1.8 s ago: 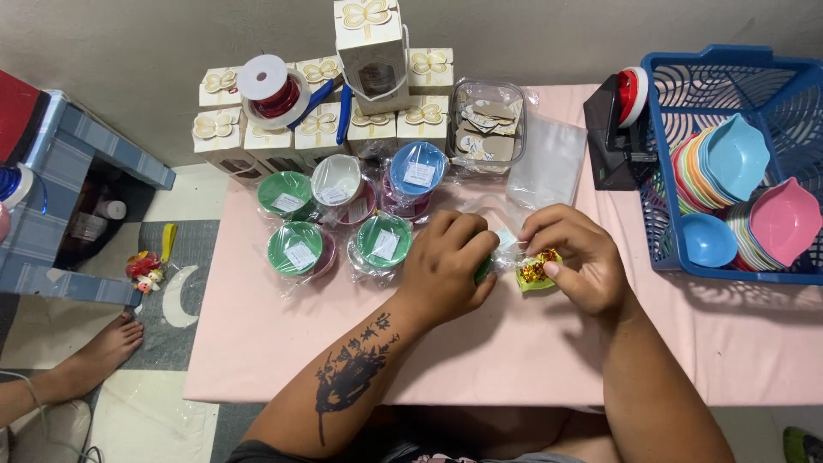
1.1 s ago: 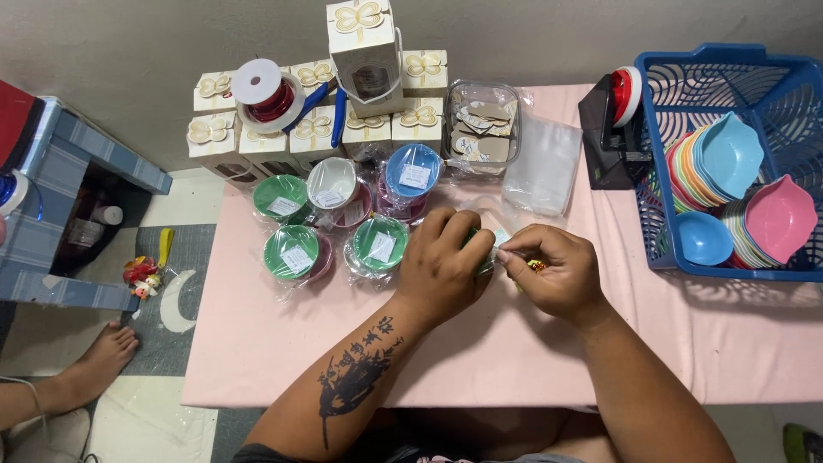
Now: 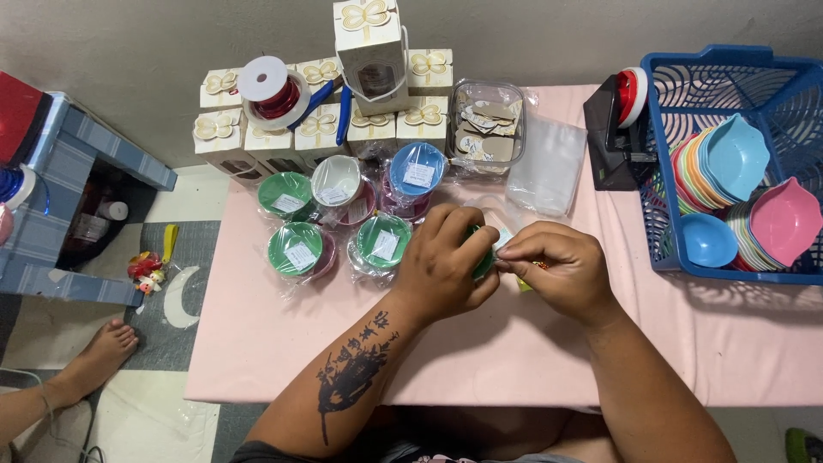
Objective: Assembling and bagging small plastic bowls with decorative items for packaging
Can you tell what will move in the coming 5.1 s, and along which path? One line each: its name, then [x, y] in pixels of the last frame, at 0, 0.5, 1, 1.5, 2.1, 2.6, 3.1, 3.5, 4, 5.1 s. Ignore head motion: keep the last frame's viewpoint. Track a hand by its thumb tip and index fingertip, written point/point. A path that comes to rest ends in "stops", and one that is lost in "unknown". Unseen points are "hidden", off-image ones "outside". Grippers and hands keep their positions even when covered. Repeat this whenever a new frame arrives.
green bowl in clear plastic bag: [482, 261] [485, 262] [476, 268] [475, 283] [482, 275] [482, 260] [488, 254] [487, 239] [491, 250] [486, 233]
left hand: [496, 260]/[491, 242] [486, 255]/[488, 241] [487, 269]/[486, 261] [486, 295]/[491, 293] [494, 289]/[490, 268] [509, 267]/[496, 228] [507, 258]/[506, 225] [500, 266]/[490, 211] [501, 263]/[506, 216] [494, 245]/[508, 246]
right hand: [499, 261]/[502, 256] [502, 256]/[503, 251] [511, 267]/[505, 252] [495, 296]/[484, 274] [499, 269]/[496, 268] [507, 257]/[506, 252] [513, 238]/[509, 235] [525, 240]/[518, 242] [530, 248]/[526, 247] [519, 236]/[515, 231]

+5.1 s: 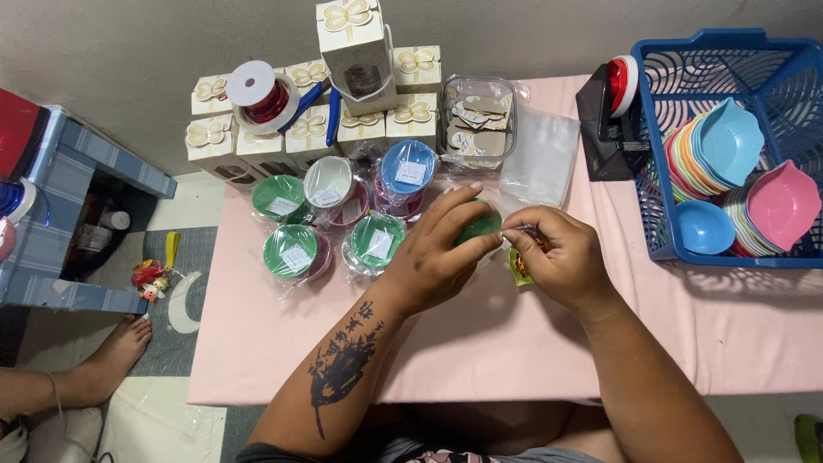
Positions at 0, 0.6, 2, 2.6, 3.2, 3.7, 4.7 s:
green bowl in clear plastic bag: [477, 228] [478, 237] [479, 283] [470, 264] [476, 273] [487, 265] [489, 267]
left hand: [486, 239]/[499, 240] [489, 249]/[490, 225] [500, 267]/[500, 264] [485, 241]/[484, 240] [495, 252]/[494, 251] [506, 262]/[503, 269] [504, 252]/[504, 265]
right hand: [510, 230]/[506, 225] [508, 234]/[505, 234] [505, 243]/[495, 245] [532, 251]/[528, 245] [528, 249]/[528, 248] [527, 245]/[528, 243] [517, 251]/[517, 253]

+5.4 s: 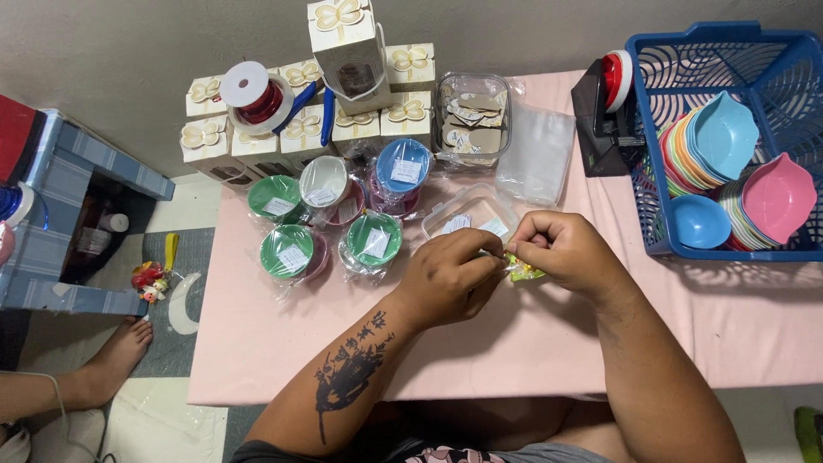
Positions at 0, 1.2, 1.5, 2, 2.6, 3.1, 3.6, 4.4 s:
green bowl in clear plastic bag: [486, 264] [472, 279] [475, 277] [478, 272] [477, 280] [478, 284] [483, 280] [480, 269]
left hand: [500, 259]/[494, 273] [491, 253]/[492, 248] [491, 248]/[493, 243] [489, 239]/[496, 234] [485, 240]/[492, 250] [485, 244]/[490, 258] [486, 252]/[491, 257] [487, 246]/[487, 246]
right hand: [516, 252]/[512, 250] [506, 245]/[499, 240] [507, 237]/[505, 236] [502, 245]/[502, 242] [502, 261]/[502, 212] [497, 261]/[490, 239] [498, 258]/[492, 239] [497, 250]/[494, 241]

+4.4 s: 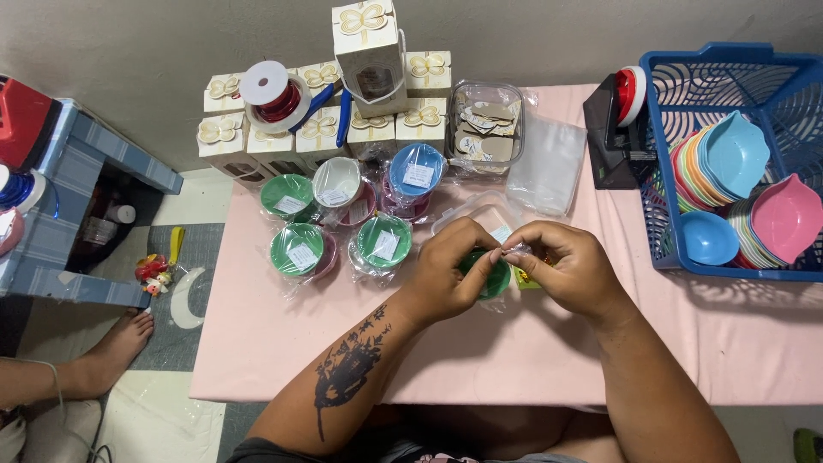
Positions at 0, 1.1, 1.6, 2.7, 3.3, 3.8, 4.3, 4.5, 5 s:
green bowl in clear plastic bag: [490, 274] [496, 263] [498, 264] [497, 246] [500, 284] [484, 230] [489, 253] [493, 262] [488, 276]
left hand: [498, 252]/[498, 251] [506, 246]/[508, 244] [500, 247]/[501, 237] [509, 261]/[505, 261] [504, 269]/[502, 261] [498, 243]/[492, 251] [499, 241]/[495, 248] [498, 244]/[495, 248] [499, 250]/[498, 243]
right hand: [507, 256]/[505, 247] [507, 239]/[508, 238] [513, 239]/[510, 237] [516, 260]/[509, 251] [517, 255]/[507, 253] [502, 248]/[500, 246] [509, 247]/[509, 248] stops

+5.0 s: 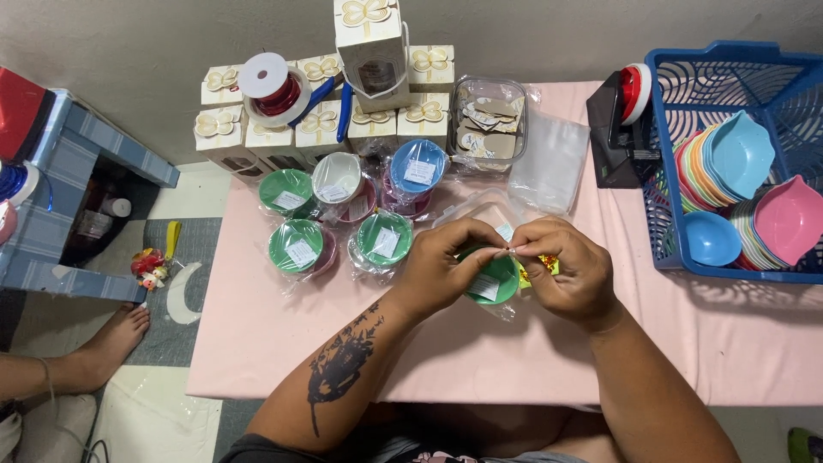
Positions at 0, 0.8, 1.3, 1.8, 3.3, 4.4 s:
green bowl in clear plastic bag: [490, 277] [498, 269] [492, 264] [500, 275] [289, 195] [284, 180]
left hand: [501, 250]/[500, 243] [502, 246]/[503, 243] [504, 262]/[498, 252] [509, 271]/[503, 264] [311, 211]/[302, 173] [502, 257]/[513, 248]
right hand: [513, 248]/[517, 253] [516, 239]/[522, 238] [506, 254]/[505, 253] [504, 262]/[506, 260] [556, 231]/[542, 207] [560, 226]/[542, 221]

